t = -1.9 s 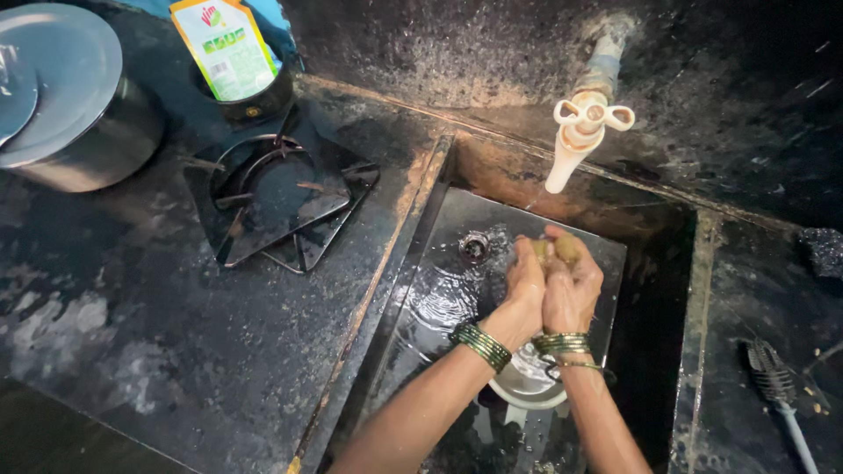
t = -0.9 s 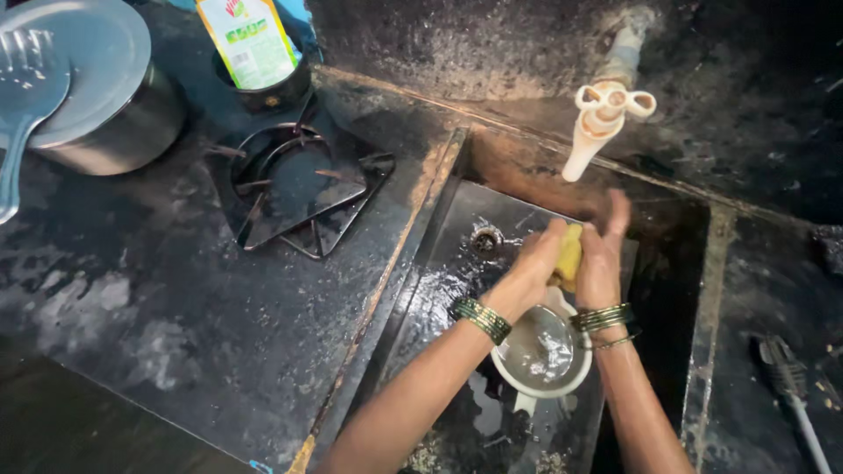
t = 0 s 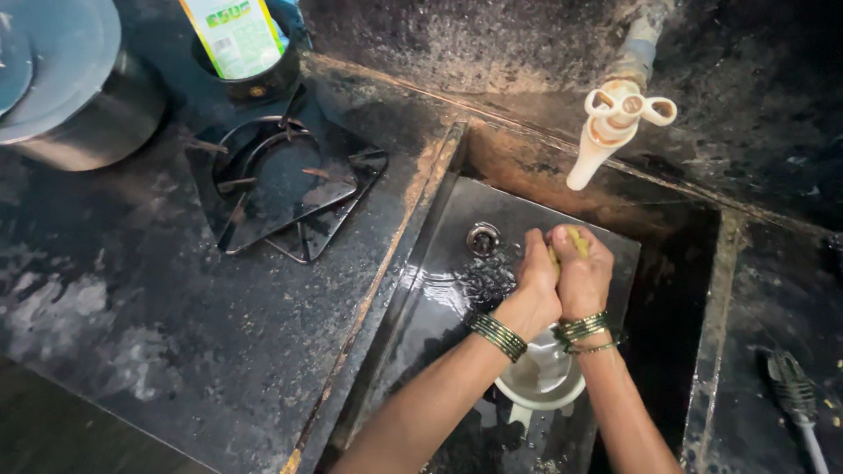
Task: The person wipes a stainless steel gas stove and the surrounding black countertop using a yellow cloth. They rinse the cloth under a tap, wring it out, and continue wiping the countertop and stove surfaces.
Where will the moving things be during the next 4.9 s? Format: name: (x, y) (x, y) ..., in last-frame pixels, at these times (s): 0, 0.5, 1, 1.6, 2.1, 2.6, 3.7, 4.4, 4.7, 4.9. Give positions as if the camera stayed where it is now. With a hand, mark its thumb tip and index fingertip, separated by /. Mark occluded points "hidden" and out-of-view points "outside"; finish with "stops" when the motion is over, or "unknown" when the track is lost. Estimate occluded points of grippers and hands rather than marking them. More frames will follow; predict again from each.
yellow cloth: (566, 246) (564, 268) (565, 281) (661, 370) outside outside outside stops
steel wool scrubber: outside outside outside outside outside outside outside outside (709, 285) (601, 307)
left hand: (533, 228)/(559, 244) (538, 232)/(549, 256) (536, 236)/(553, 258) (605, 277)/(626, 293) outside outside (791, 335)/(763, 322) outside (752, 302)/(798, 238) (789, 357)/(761, 225)
right hand: (559, 230)/(552, 238) (567, 221)/(569, 249) (567, 237)/(571, 264) (652, 304)/(644, 310) outside outside (814, 370)/(814, 356) outside outside outside

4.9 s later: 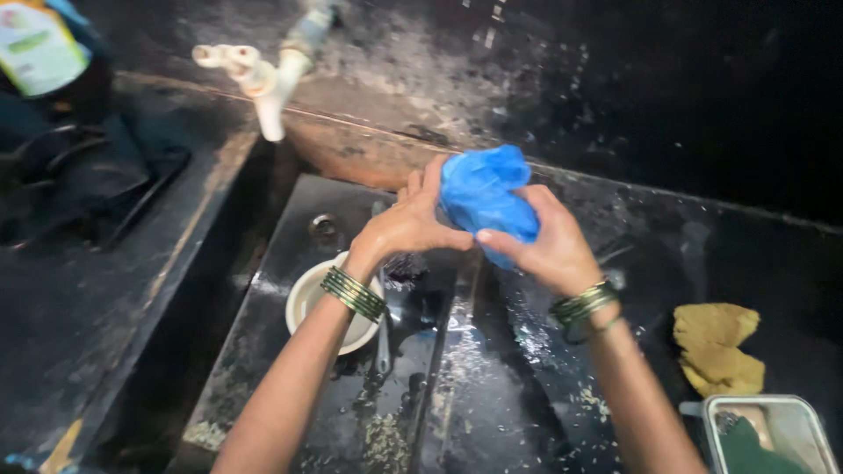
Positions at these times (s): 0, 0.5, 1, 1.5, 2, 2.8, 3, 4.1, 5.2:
yellow cloth: (717, 349) (717, 349) (717, 349) (717, 349) (717, 349) (717, 349) (671, 290) (764, 210) (612, 161)
blue plastic bag: (487, 200) (410, 232) (236, 163) (134, 30) (104, 24) (136, 57) stops
left hand: (474, 246)/(445, 153) (390, 217)/(389, 185) (228, 159)/(218, 140) (105, 30)/(84, 7) (129, 43)/outside (490, 251)/(488, 231) (631, 298)/(639, 271) (790, 262)/(793, 229) (634, 174)/(629, 151)
right hand: (480, 240)/(503, 194) (414, 221)/(406, 193) (232, 209)/(216, 110) (125, 56)/(128, 14) (146, 60)/(133, 13) (496, 269)/(508, 225) (644, 318)/(673, 281) (768, 241)/(755, 225) (575, 179)/(585, 167)

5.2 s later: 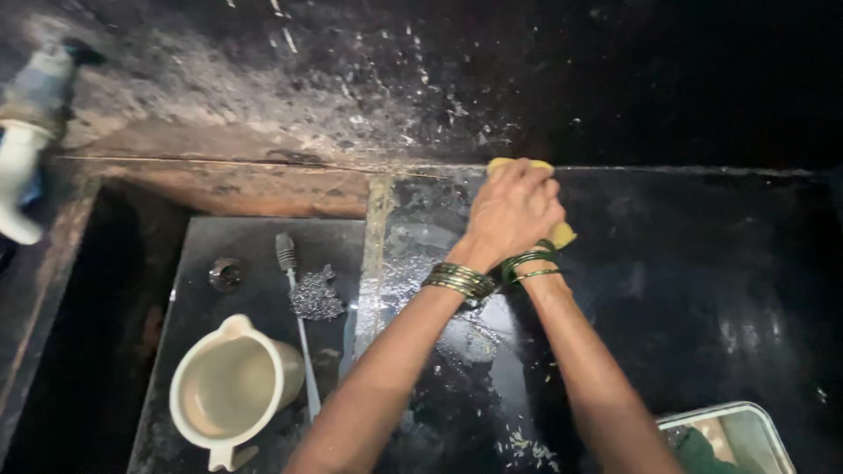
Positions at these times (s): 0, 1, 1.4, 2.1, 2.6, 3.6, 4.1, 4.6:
yellow cloth: (529, 195) (493, 207) (447, 205) (435, 195) (405, 261) (432, 283) (405, 340) (379, 470)
left hand: (556, 203)/(548, 175) (441, 196)/(448, 186) (419, 170)/(427, 162) (412, 169)/(416, 162) (408, 178)/(419, 173) (428, 270)/(442, 248) (385, 339)/(386, 309) (373, 470)/(374, 437)
right hand: (504, 198)/(512, 184) (480, 220)/(478, 179) (449, 222)/(426, 191) (429, 200)/(414, 184) (425, 268)/(388, 251) (447, 284)/(435, 254) (410, 325)/(392, 304) (413, 431)/(393, 411)

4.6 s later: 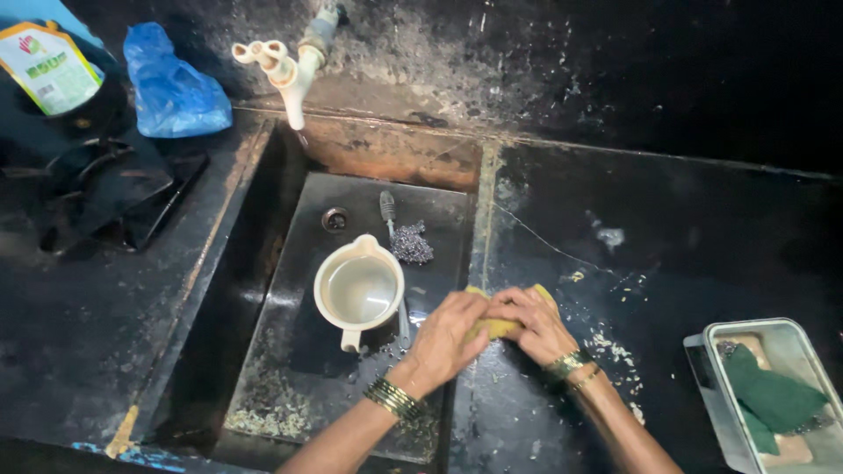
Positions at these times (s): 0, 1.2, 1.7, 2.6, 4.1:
yellow cloth: (506, 316) (542, 268) (638, 237) (597, 229) (596, 299)
left hand: (486, 335)/(490, 308) (523, 286)/(541, 257) (619, 244)/(625, 235) (585, 223)/(594, 208) (583, 315)/(595, 296)
right hand: (504, 330)/(488, 313) (546, 308)/(547, 267) (644, 236)/(642, 220) (605, 228)/(596, 209) (609, 325)/(605, 288)

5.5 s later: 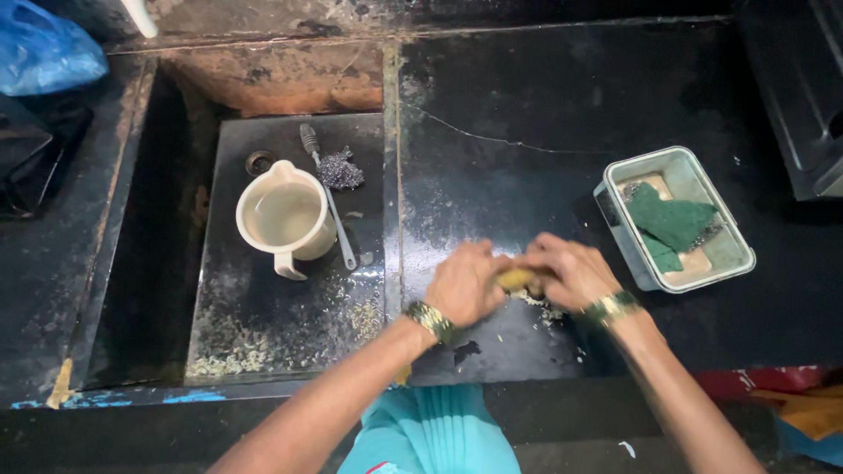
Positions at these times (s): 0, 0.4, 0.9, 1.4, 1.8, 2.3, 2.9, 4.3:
yellow cloth: (519, 278) (586, 403) (543, 208) (571, 333) (544, 253) (440, 220) (509, 413) (423, 345)
left hand: (498, 288)/(517, 260) (577, 418)/(592, 376) (535, 214)/(550, 192) (564, 341)/(559, 316) (538, 262)/(538, 241) (423, 223)/(437, 202) (489, 428)/(512, 401) (406, 349)/(415, 334)
right hand: (538, 281)/(517, 262) (615, 393)/(579, 370) (567, 217)/(552, 191) (597, 335)/(578, 315) (567, 259)/(553, 232) (461, 218)/(446, 203) (540, 417)/(508, 385) (433, 361)/(420, 333)

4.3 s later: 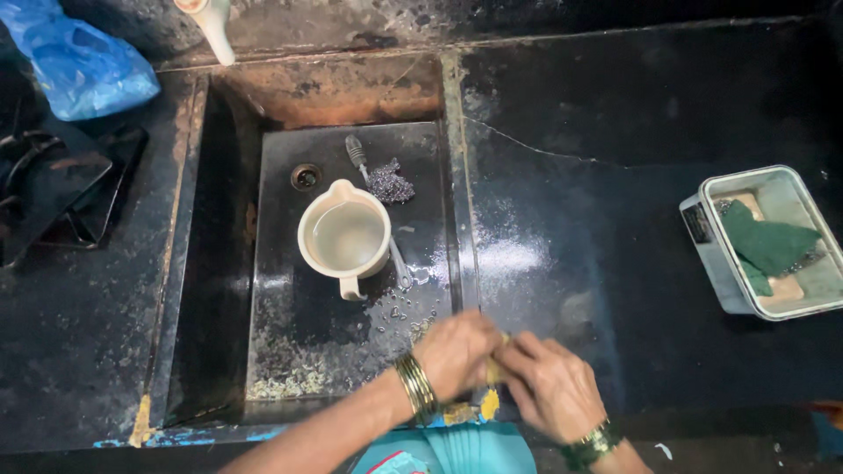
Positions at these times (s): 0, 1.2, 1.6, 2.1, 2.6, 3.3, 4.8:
yellow cloth: (499, 362) (621, 170) (673, 99) (542, 52) (500, 115) (475, 144) (600, 314)
left hand: (480, 365)/(489, 350) (646, 186)/(650, 148) (678, 113)/(691, 75) (555, 68)/(550, 25) (499, 129)/(507, 90) (504, 160)/(476, 127) (601, 373)/(600, 297)
right hand: (511, 379)/(498, 351) (590, 191)/(621, 168) (632, 116)/(636, 117) (529, 77)/(534, 53) (464, 131)/(490, 110) (465, 180)/(468, 146) (545, 331)/(595, 295)

